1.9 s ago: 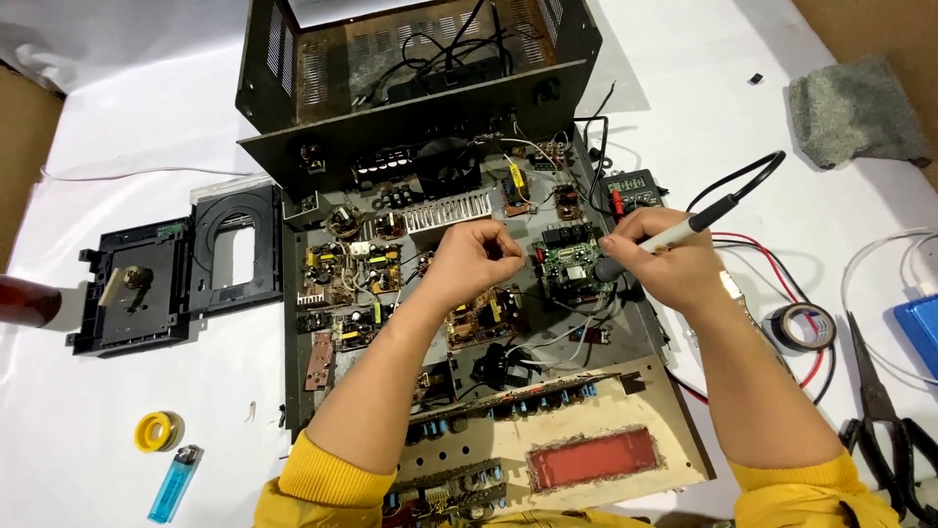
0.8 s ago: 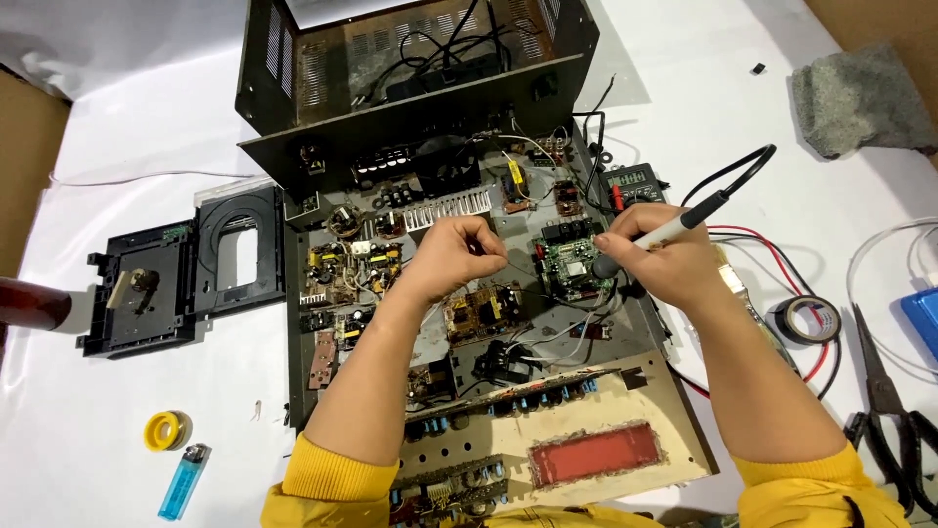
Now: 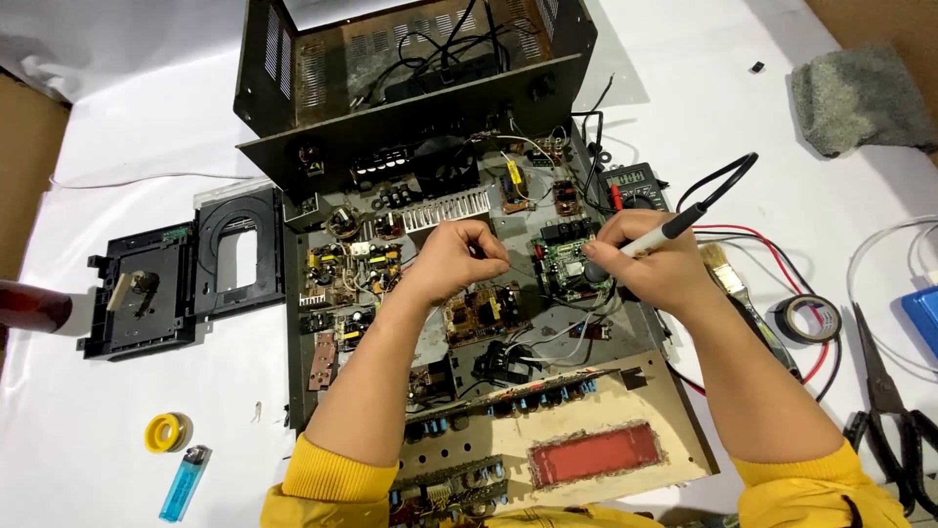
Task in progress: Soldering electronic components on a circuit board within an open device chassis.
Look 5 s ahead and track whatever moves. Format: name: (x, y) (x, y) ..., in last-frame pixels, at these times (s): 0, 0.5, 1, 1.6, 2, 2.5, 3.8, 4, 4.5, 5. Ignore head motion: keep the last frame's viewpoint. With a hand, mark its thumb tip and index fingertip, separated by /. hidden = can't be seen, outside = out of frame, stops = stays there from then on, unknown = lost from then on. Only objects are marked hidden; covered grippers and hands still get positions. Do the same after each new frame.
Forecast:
grey and black soldering iron: (645, 242) (644, 242) (645, 242) (652, 229) (649, 231) (649, 231) (662, 226) (668, 225) (664, 223) (658, 224)
thin solder wire: (511, 265) (512, 265) (512, 265) (503, 259) (505, 258) (511, 255) (510, 240) (515, 243) (518, 245) (522, 247)
left hand: (505, 269)/(502, 258) (505, 269)/(504, 260) (506, 266)/(505, 257) (495, 258)/(496, 248) (497, 257)/(498, 247) (503, 255)/(504, 246) (501, 237)/(499, 236) (503, 242)/(502, 240) (510, 243)/(508, 241) (512, 245)/(512, 241)
right hand: (583, 242)/(603, 269) (583, 243)/(603, 269) (583, 246)/(602, 269) (591, 232)/(607, 256) (586, 234)/(607, 257) (586, 234)/(607, 258) (606, 222)/(620, 243) (608, 217)/(621, 238) stops

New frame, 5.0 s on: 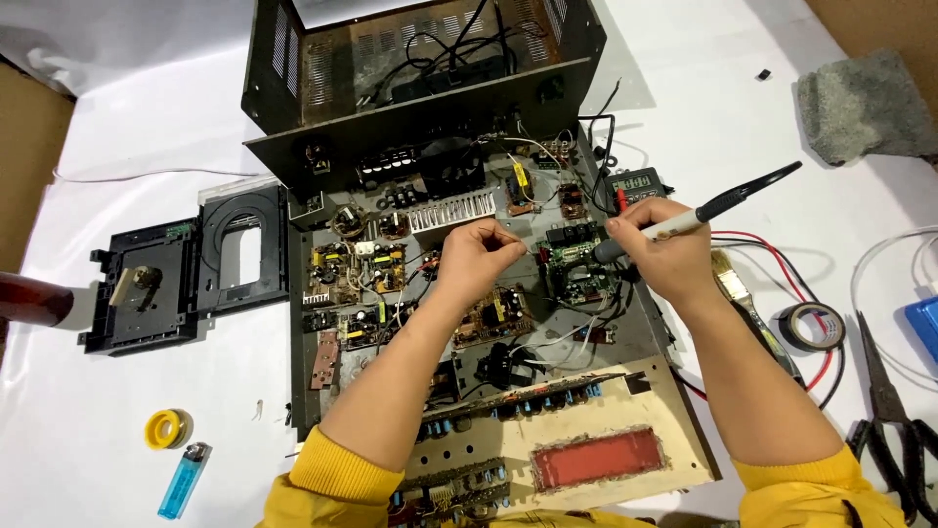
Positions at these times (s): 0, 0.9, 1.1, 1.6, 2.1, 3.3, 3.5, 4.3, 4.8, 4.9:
right hand: (610, 219)/(622, 241) (609, 261)/(618, 238) (609, 254)/(618, 237) (605, 235)/(618, 222) (598, 238)/(610, 226) (611, 239)/(621, 221) (605, 239)/(613, 223) stops

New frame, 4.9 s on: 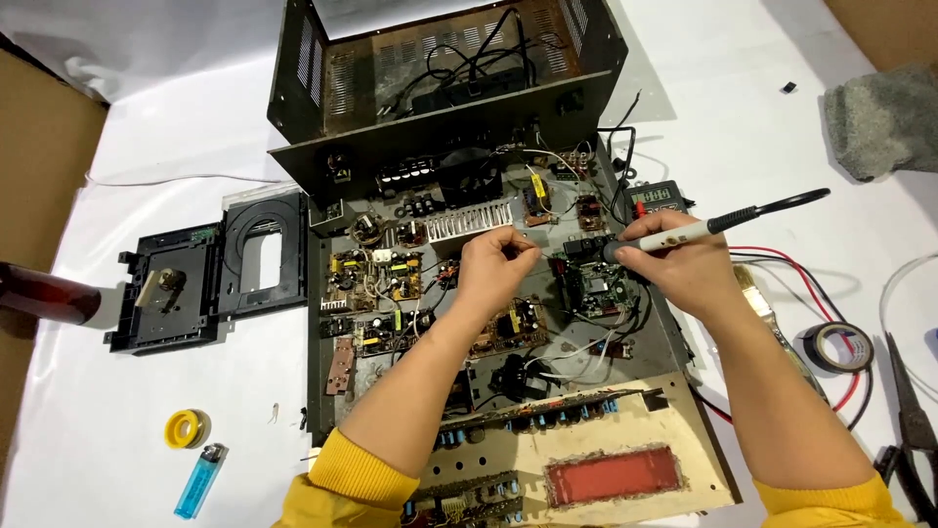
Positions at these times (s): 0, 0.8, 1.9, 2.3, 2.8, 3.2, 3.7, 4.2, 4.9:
grey and black soldering iron: (673, 238) (670, 237) (712, 214) (702, 222) (701, 219) (697, 222) (700, 222) (709, 219) (711, 222)
thin solder wire: (542, 249) (543, 253) (569, 260) (572, 265) (570, 265) (568, 265) (570, 266) (581, 271) (575, 274)
left hand: (531, 253)/(534, 250) (532, 254)/(533, 250) (557, 262)/(557, 257) (562, 268)/(562, 263) (567, 266)/(562, 268) (563, 267)/(559, 270) (557, 269)/(559, 266) (575, 272)/(572, 275) (573, 276)/(569, 275)
right hand: (620, 250)/(628, 234) (617, 248)/(627, 234) (661, 236)/(673, 224) (654, 239)/(664, 226) (657, 235)/(666, 226) (646, 238)/(659, 232) (650, 241)/(662, 229) (660, 238)/(669, 234) (659, 240)/(670, 235)

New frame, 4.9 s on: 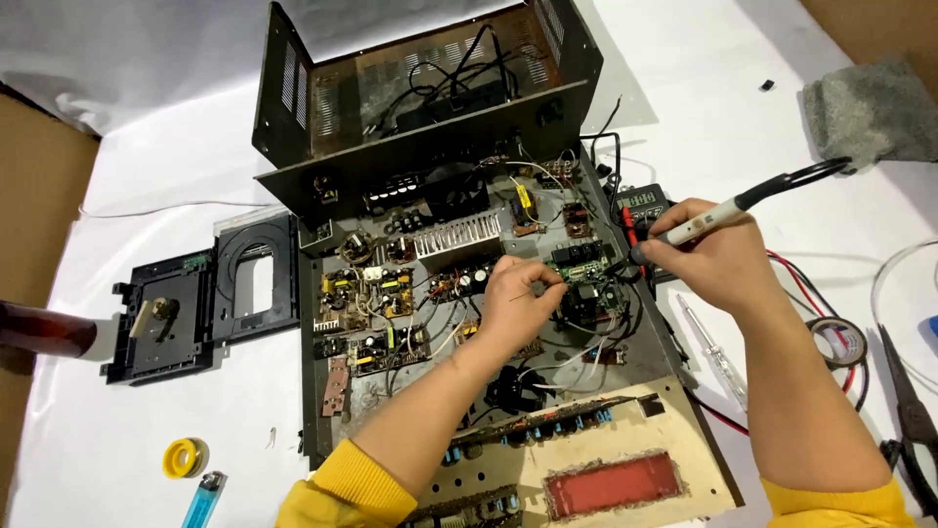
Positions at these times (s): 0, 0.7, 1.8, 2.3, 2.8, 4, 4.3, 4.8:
grey and black soldering iron: (693, 227) (668, 261) (688, 238) (672, 245) (673, 240) (681, 234) (690, 231) (681, 229)
thin solder wire: (564, 285) (563, 288) (563, 281) (563, 289) (563, 287) (523, 256) (507, 244) (313, 291)
left hand: (563, 287)/(559, 286) (564, 289)/(561, 288) (560, 283)/(558, 283) (570, 290)/(565, 289) (570, 291)/(564, 287) (543, 263)/(547, 273) (503, 248)/(506, 254) (313, 298)/(308, 292)
right hand: (643, 248)/(654, 242) (629, 280)/(629, 268) (638, 258)/(646, 248) (629, 264)/(633, 252) (627, 263)/(634, 252) (635, 257)/(644, 246) (642, 246)/(652, 241) unknown

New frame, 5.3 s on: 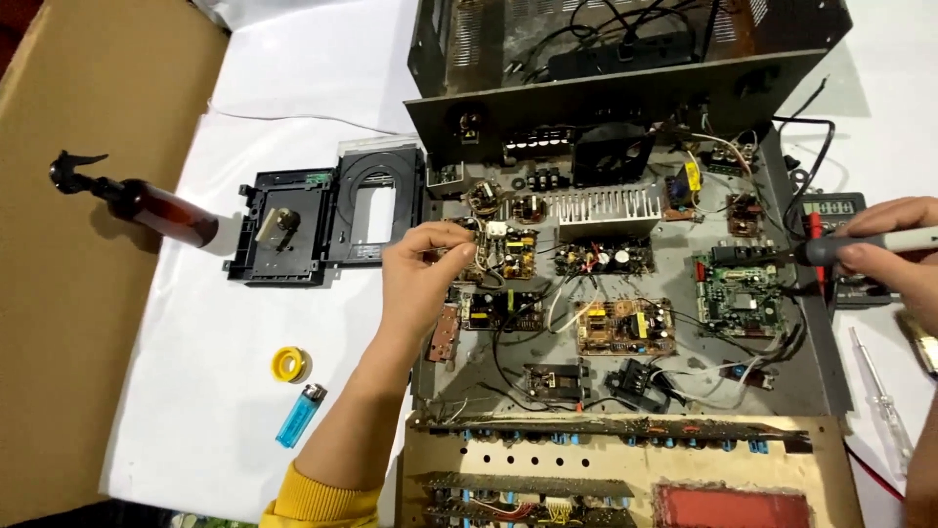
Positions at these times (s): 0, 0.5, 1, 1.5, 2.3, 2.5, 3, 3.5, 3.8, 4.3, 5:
grey and black soldering iron: (887, 245) outside outside (912, 219) (893, 223) (899, 222) (887, 223) stops
thin solder wire: (475, 245) (496, 227) (729, 193) (717, 206) (717, 208) (714, 209) (712, 208) (716, 209) (714, 210) (717, 211) (724, 209)
left hand: (473, 248)/(468, 252) (494, 230)/(491, 233) (720, 195)/(714, 204) (714, 206)/(708, 213) (713, 209)/(704, 217) (712, 208)/(702, 216) (708, 209)/(699, 214) (706, 210)/(701, 219) (707, 210)/(701, 217) (712, 209)/(704, 216) (721, 210)/(711, 217)
right hand: (840, 246)/(859, 226) (886, 221)/(907, 209) (857, 216)/(876, 210) (833, 220)/(847, 212) (826, 222)/(838, 217) (830, 222)/(842, 215) (822, 223)/(834, 216) stops

